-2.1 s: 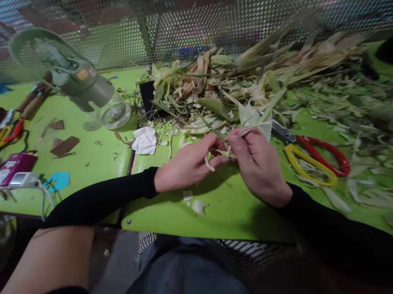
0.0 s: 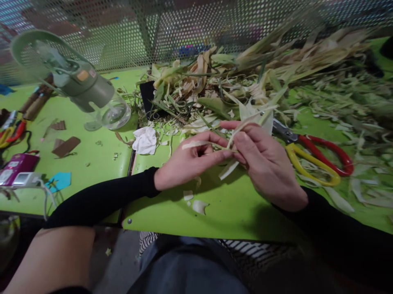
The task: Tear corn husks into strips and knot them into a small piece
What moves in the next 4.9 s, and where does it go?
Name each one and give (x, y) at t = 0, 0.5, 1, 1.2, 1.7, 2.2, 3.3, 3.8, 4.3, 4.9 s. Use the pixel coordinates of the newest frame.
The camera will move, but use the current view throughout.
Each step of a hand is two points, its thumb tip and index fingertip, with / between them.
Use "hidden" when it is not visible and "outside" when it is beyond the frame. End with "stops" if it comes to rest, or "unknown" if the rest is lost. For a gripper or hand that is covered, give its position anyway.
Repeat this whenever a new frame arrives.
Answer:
knotted corn husk strips: (230, 146) (227, 145) (223, 139) (222, 140) (225, 140) (221, 145) (218, 143) (218, 147) (218, 145) (225, 149)
left hand: (246, 153)/(225, 150) (230, 152)/(223, 147) (228, 142)/(215, 149) (221, 142)/(213, 155) (226, 146)/(217, 160) (237, 136)/(214, 142) (215, 145)/(220, 141) (238, 152)/(218, 150) (214, 147)/(216, 139) (224, 156)/(219, 152)
right hand: (231, 129)/(218, 129) (225, 139)/(226, 135) (220, 141)/(220, 141) (218, 144)/(219, 149) (222, 138)/(224, 138) (215, 149)/(209, 131) (219, 137)/(224, 148) (215, 152)/(241, 168) (223, 131)/(224, 142) (217, 137)/(228, 144)

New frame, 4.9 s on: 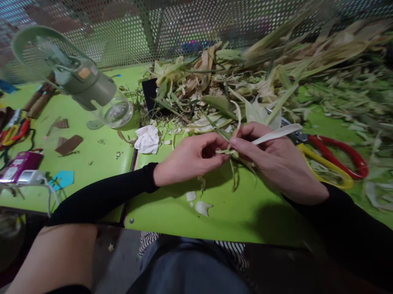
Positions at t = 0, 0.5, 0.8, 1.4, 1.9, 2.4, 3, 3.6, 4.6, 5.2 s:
knotted corn husk strips: (230, 149) (234, 157) (236, 160) (228, 139) (224, 144) (230, 144) (232, 144) (228, 140) (219, 141) (218, 123)
left hand: (229, 157)/(224, 153) (226, 166)/(223, 165) (230, 170)/(222, 171) (232, 141)/(223, 139) (233, 135)/(219, 143) (238, 141)/(220, 143) (248, 152)/(220, 160) (231, 139)/(233, 137) (222, 135)/(221, 142) (221, 123)/(225, 120)
right hand: (222, 137)/(233, 145) (224, 140)/(238, 147) (221, 140)/(235, 145) (225, 142)/(228, 141) (218, 150)/(219, 152) (218, 148)/(221, 151) (224, 143)/(223, 150) (224, 142)/(224, 152) (225, 139)/(224, 150) (213, 145)/(216, 150)

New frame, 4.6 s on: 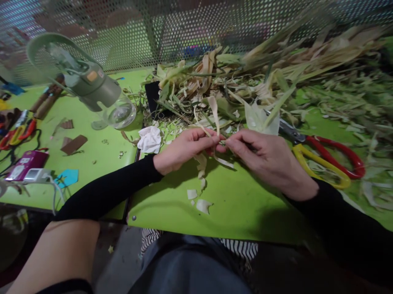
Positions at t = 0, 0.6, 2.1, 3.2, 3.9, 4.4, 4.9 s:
knotted corn husk strips: (220, 141) (219, 124) (232, 107) (218, 76) (230, 89) (219, 83) (228, 94)
left hand: (223, 135)/(222, 142) (222, 124)/(226, 120) (238, 103)/(248, 97) (214, 74)/(224, 74) (232, 90)/(235, 89) (224, 83)/(222, 84) (239, 107)/(236, 108)
right hand: (226, 139)/(225, 149) (214, 144)/(217, 150) (233, 113)/(231, 120) unknown

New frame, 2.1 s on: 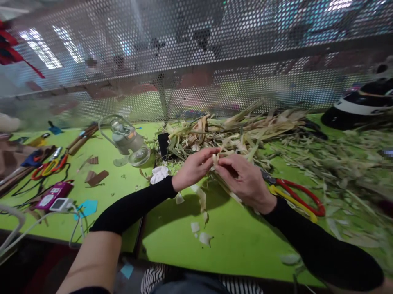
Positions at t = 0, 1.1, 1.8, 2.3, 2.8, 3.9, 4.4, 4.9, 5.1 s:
knotted corn husk strips: (216, 161) (206, 141) (213, 149) (207, 144) (212, 152) (214, 155) (211, 159) (214, 162) (217, 163)
left hand: (219, 158)/(224, 154) (203, 140)/(209, 140) (215, 150)/(216, 150) (210, 145)/(209, 145) (219, 160)/(219, 160) (217, 158)/(218, 165) (218, 165)/(217, 173) (219, 163)/(224, 168) (221, 163)/(223, 169)

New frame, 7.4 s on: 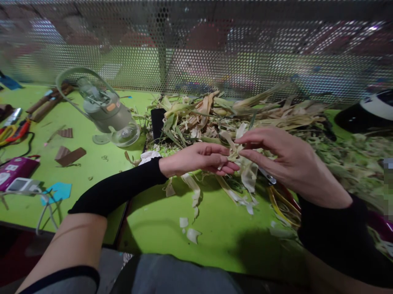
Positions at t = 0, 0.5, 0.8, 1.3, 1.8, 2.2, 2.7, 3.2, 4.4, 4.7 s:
knotted corn husk strips: (235, 152) (228, 158) (230, 146) (223, 137) (221, 135) (223, 137) (232, 132) (222, 135) stops
left hand: (229, 159)/(237, 160) (232, 163)/(242, 166) (232, 149)/(237, 154) (224, 145)/(223, 134) (218, 146)/(222, 129) (228, 147)/(218, 123) (219, 142)/(220, 129) (227, 133)/(225, 130) (239, 145)/(220, 143) (241, 146)/(227, 145)
right hand: (238, 150)/(232, 147) (231, 153)/(231, 157) (235, 146)/(240, 154) (222, 147)/(226, 156) (215, 145)/(222, 151) (216, 143)/(219, 148) (225, 137)/(229, 145) (212, 150)/(216, 155) (221, 140)/(230, 140) (223, 143)/(233, 143)

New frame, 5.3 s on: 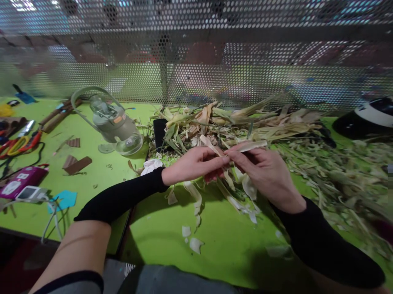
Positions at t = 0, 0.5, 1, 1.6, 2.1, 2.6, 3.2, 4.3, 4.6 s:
knotted corn husk strips: (226, 154) (225, 159) (232, 160) (237, 146) (225, 133) (225, 136) (230, 141) (230, 144) (233, 144)
left hand: (243, 159)/(226, 169) (239, 176)/(226, 182) (241, 158)/(237, 169) (257, 148)/(250, 146) (238, 139)/(237, 135) (238, 138)/(230, 140) (243, 144)/(227, 140) (245, 145)/(230, 150) (242, 141)/(232, 148)
right hand: (227, 148)/(226, 156) (216, 156)/(218, 159) (233, 142)/(231, 145) (231, 159)/(235, 178) (240, 135)/(233, 151) unknown

